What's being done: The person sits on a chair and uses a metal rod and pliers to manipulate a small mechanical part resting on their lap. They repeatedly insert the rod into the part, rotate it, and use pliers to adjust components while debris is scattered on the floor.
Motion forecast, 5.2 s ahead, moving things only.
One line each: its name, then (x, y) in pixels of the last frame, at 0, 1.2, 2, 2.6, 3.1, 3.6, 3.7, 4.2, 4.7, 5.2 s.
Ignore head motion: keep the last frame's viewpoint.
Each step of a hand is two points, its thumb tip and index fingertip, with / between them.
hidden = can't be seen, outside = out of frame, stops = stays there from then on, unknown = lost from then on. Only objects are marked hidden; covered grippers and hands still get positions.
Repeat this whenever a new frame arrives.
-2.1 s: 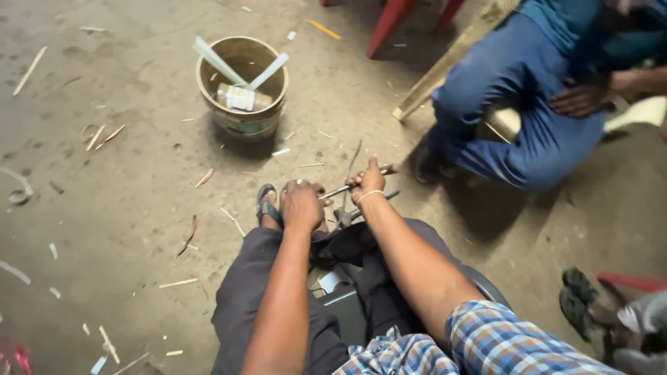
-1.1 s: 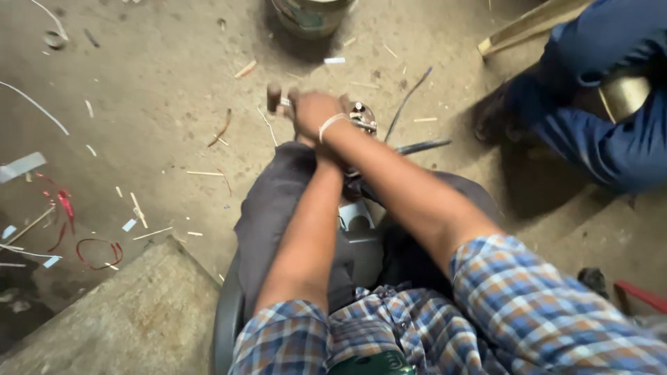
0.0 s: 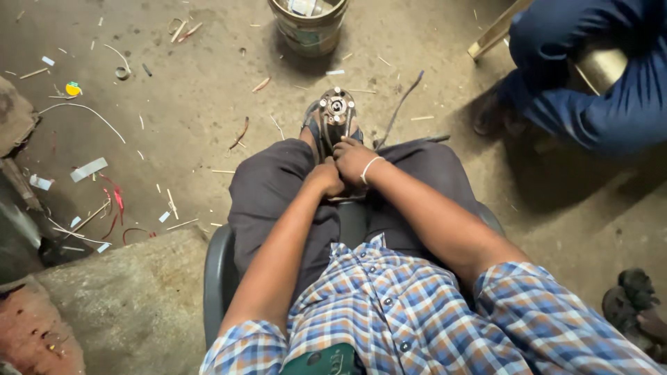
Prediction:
metal rod with a cross head: (346, 197) (356, 144) (361, 179) (358, 209) (358, 209) (358, 209) (358, 209) (358, 209) (358, 209) hidden
cylindrical mechanical part with bolts: (337, 108) (335, 100) (352, 106) (332, 105) (353, 97) (350, 99) (350, 99) (356, 105) stops
left hand: (343, 187)/(328, 161) (340, 116)/(349, 99) (365, 121)/(364, 110) (333, 88)/(306, 91) (343, 87)/(345, 77) (364, 107)/(356, 95) (364, 109)/(362, 94) (368, 111)/(376, 108) (375, 109)/(379, 103) (377, 106)/(376, 102)
right hand: (344, 172)/(340, 164) (351, 150)/(354, 141) (357, 220)/(368, 212) (366, 100)/(367, 102) (355, 110)/(367, 97) (362, 110)/(369, 103) (363, 110)/(367, 102) (379, 116)/(377, 112) (380, 141)/(390, 133) (381, 114)/(385, 108)

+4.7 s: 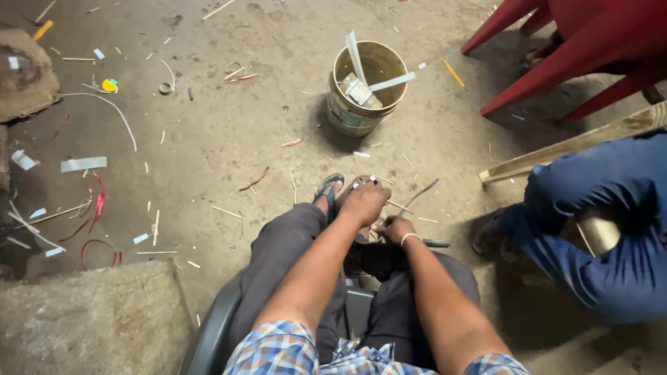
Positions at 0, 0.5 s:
right hand: (373, 229)/(383, 224) (383, 207)/(388, 203)

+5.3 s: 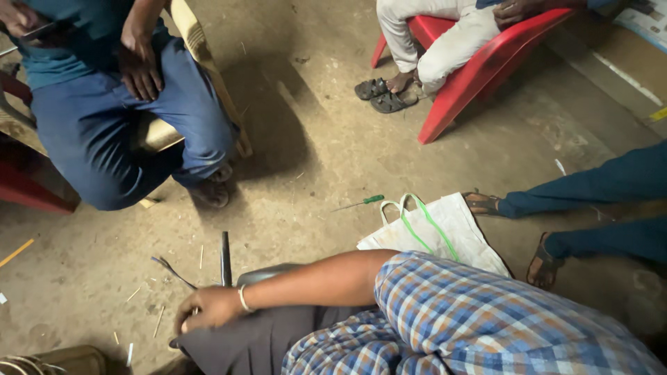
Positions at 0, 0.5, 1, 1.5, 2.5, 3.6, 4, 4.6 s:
cylindrical mechanical part with bolts: hidden (171, 321) outside outside outside outside outside outside
small dark pliers: hidden hidden (178, 350) (176, 360) outside outside outside (165, 348)
left hand: (204, 347)/(195, 354) (213, 317)/(207, 313) outside outside (194, 372)/outside outside outside outside
right hand: (186, 333)/(179, 333) (214, 316)/(210, 309) (185, 361)/(178, 358) (180, 366)/(179, 371) outside (164, 373)/outside outside (160, 361)/(168, 351)

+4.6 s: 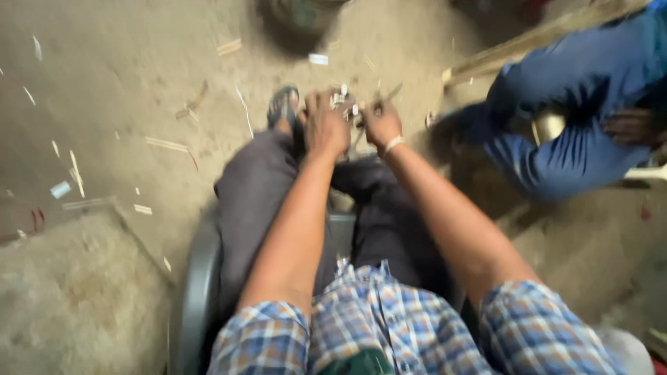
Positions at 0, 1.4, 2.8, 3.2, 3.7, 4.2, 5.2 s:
small dark pliers: (372, 110) (351, 115) (356, 118) (357, 117) (358, 114) (350, 118) (352, 120)
left hand: (347, 121)/(352, 104) (347, 120)/(348, 114) stops
right hand: (361, 104)/(366, 111) (354, 107)/(359, 123) (360, 121)/(368, 120) (354, 122)/(364, 107) (366, 120)/(377, 118) (357, 117)/(368, 119) (359, 117)/(369, 123)

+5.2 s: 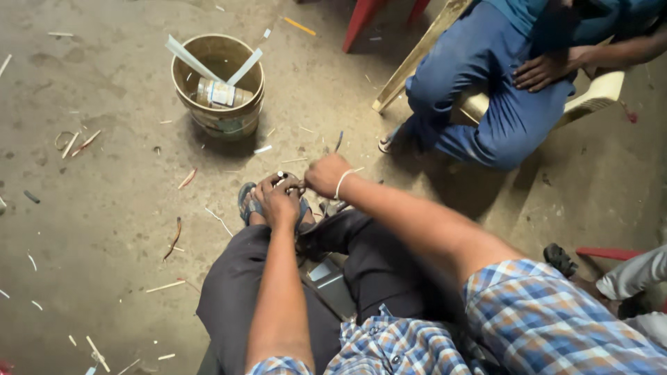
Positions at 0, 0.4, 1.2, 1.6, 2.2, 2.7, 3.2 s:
small dark pliers: (302, 185) (302, 183) (300, 179) (305, 183) (308, 178) (318, 172) hidden
left hand: (296, 189)/(296, 181) (294, 189)/(293, 180) (299, 194)/(276, 172) (297, 192)/(277, 169) (299, 191)/(291, 180) (293, 194)/(282, 188) (287, 191)/(282, 182)
right hand: (306, 181)/(318, 179) (298, 191)/(307, 170) (299, 180)/(308, 181) (295, 186)/(297, 181) (299, 179)/(301, 177) (309, 170)/(310, 172) (447, 218)/(438, 223)

